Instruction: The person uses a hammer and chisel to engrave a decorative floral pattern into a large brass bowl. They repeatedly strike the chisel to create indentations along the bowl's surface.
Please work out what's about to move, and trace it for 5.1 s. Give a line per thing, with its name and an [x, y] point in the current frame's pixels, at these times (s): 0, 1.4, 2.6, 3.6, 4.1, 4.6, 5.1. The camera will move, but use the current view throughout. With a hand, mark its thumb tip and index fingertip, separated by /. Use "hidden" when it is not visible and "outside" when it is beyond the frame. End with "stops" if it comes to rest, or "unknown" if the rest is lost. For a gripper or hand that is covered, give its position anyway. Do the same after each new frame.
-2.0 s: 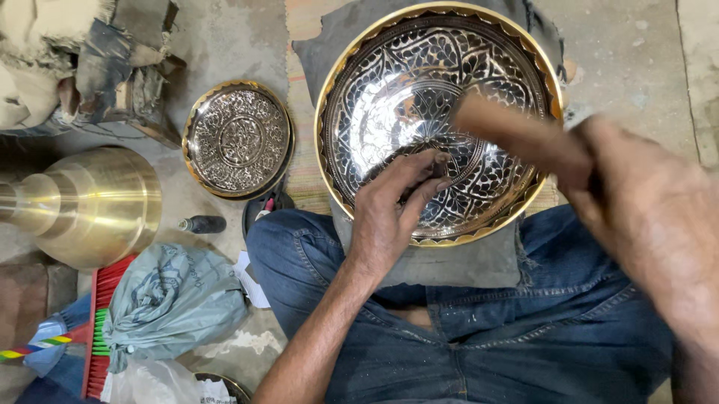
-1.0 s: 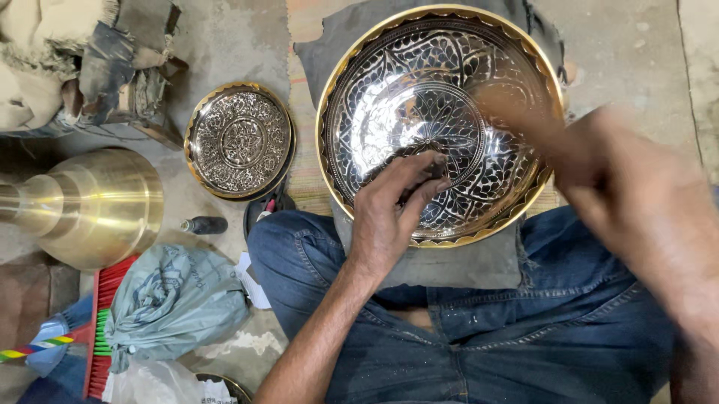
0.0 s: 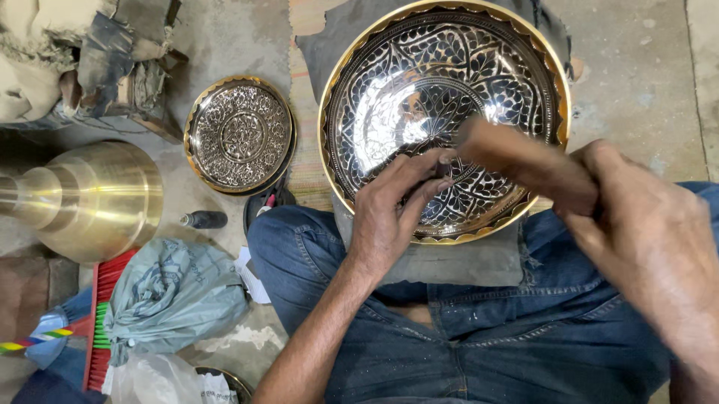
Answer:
wooden mallet stick: [528, 166] [516, 177] [504, 152] [505, 151] [498, 172] [505, 167] [495, 165]
small metal chisel: [443, 163] [429, 163] [428, 166] [430, 164] [425, 171] [432, 170] [419, 167]
left hand: [441, 186]/[440, 152] [428, 178]/[424, 148] [433, 181]/[428, 154] [433, 183]/[428, 152] [431, 184]/[426, 150] [427, 189]/[426, 155] [422, 180]/[416, 148]
right hand: [569, 208]/[585, 176] [566, 213]/[581, 181] [556, 174]/[570, 145] [554, 180]/[568, 148] [554, 196]/[569, 165] [550, 211]/[562, 170] [554, 192]/[553, 149]

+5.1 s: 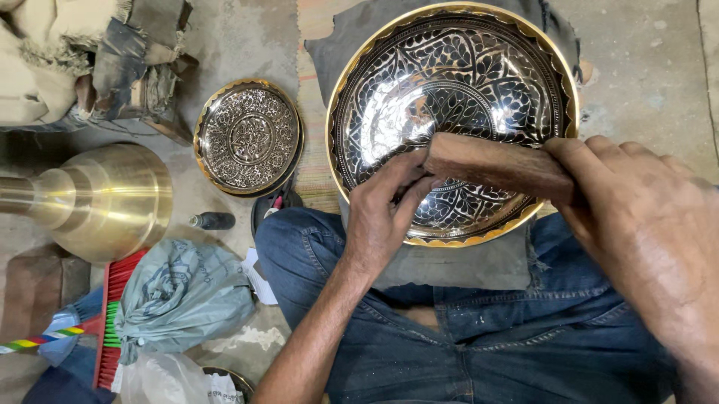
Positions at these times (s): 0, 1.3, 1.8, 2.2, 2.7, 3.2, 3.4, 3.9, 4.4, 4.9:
wooden mallet stick: [502, 168] [518, 166] [552, 123] [525, 154] [502, 181] [511, 169] [498, 171] [504, 175] [514, 176] [532, 157]
small metal chisel: [426, 169] [432, 162] [435, 160] [436, 159] [432, 165] [431, 162] [424, 166] [429, 162] [433, 159] [434, 156]
right hand: [562, 196]/[561, 153] [563, 206]/[573, 164] [553, 186]/[581, 144] [551, 204]/[566, 168] [554, 221]/[576, 188] [556, 218]/[567, 170] [556, 210]/[557, 156] [556, 207]/[570, 164] [558, 210]/[575, 171] [557, 217]/[572, 174]

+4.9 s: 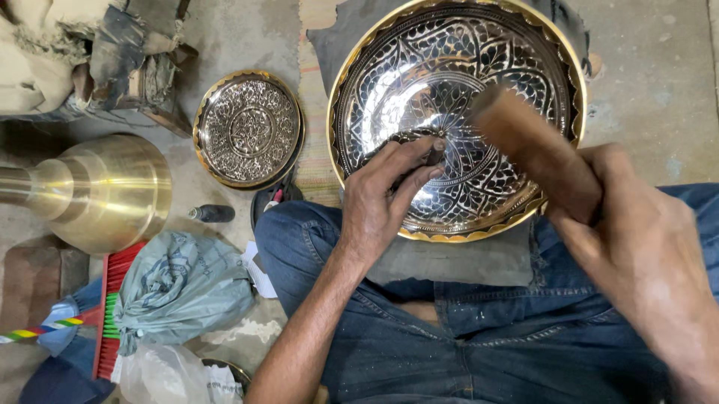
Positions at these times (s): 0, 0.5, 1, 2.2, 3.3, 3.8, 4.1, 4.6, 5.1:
wooden mallet stick: [537, 153] [518, 171] [500, 147] [494, 99] [491, 136] [494, 134] [511, 94] [506, 112] [525, 83]
small metal chisel: [437, 150] [406, 148] [417, 152] [417, 151] [416, 153] [417, 154] [420, 153] stops
left hand: [435, 173]/[431, 140] [412, 165]/[404, 136] [424, 168]/[410, 142] [428, 165]/[415, 141] [425, 166]/[413, 141] [429, 169]/[416, 143] stops
right hand: [561, 214]/[578, 170] [562, 214]/[575, 166] [557, 180]/[553, 129] [541, 140]/[553, 112] [549, 149]/[565, 122] [556, 161]/[563, 120] [545, 151]/[557, 111] [547, 159]/[561, 134] [549, 160]/[560, 121]

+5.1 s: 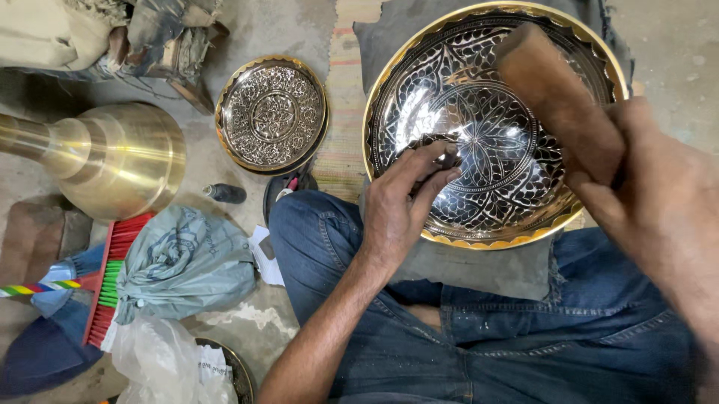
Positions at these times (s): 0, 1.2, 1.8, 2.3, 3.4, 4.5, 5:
wooden mallet stick: [561, 103] [526, 167] [523, 168] [522, 178] [643, 159] [526, 166] [522, 154]
small metal chisel: [449, 157] [445, 162] [447, 165] [443, 167] [337, 146] [444, 174] [446, 180]
left hand: [452, 176]/[448, 145] [452, 178]/[446, 147] [452, 179]/[448, 148] [450, 180]/[446, 146] [354, 146]/[346, 129] [452, 192]/[443, 166] [453, 194]/[446, 167]
right hand: [575, 181]/[591, 144] [574, 197]/[590, 167] [570, 205]/[590, 171] [571, 205]/[584, 177] [589, 206]/[647, 182] [581, 192]/[582, 145] [574, 164]/[593, 137]

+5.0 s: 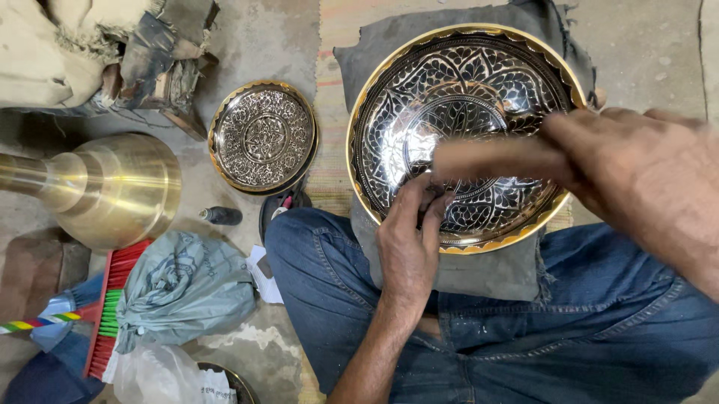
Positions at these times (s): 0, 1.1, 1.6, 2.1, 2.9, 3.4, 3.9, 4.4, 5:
wooden mallet stick: [503, 159] [501, 167] [501, 135] [499, 167] [499, 155] [499, 140] [503, 146] [500, 167] [499, 161]

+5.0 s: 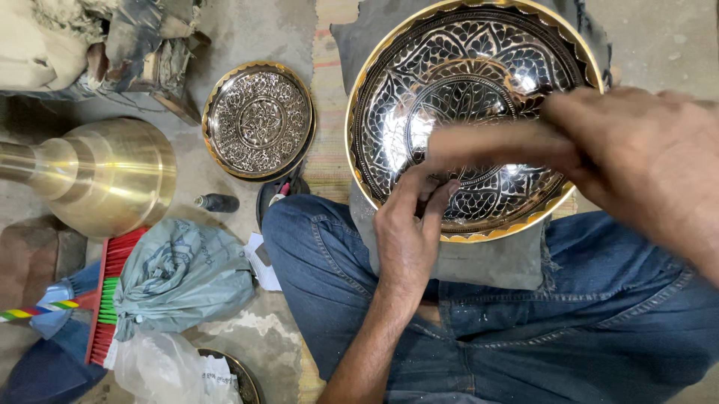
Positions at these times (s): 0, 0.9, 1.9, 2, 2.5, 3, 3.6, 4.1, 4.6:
wooden mallet stick: [503, 146] [508, 158] [529, 112] [511, 163] [512, 164] [514, 169] [528, 139] [526, 153] [514, 166]
right hand: [558, 156]/[566, 128] [556, 164]/[567, 134] [562, 166]/[576, 139] [560, 166]/[573, 145] [563, 170]/[569, 143] [564, 189]/[574, 158] [571, 188]/[584, 158] [567, 183]/[575, 153] [566, 176]/[571, 138]

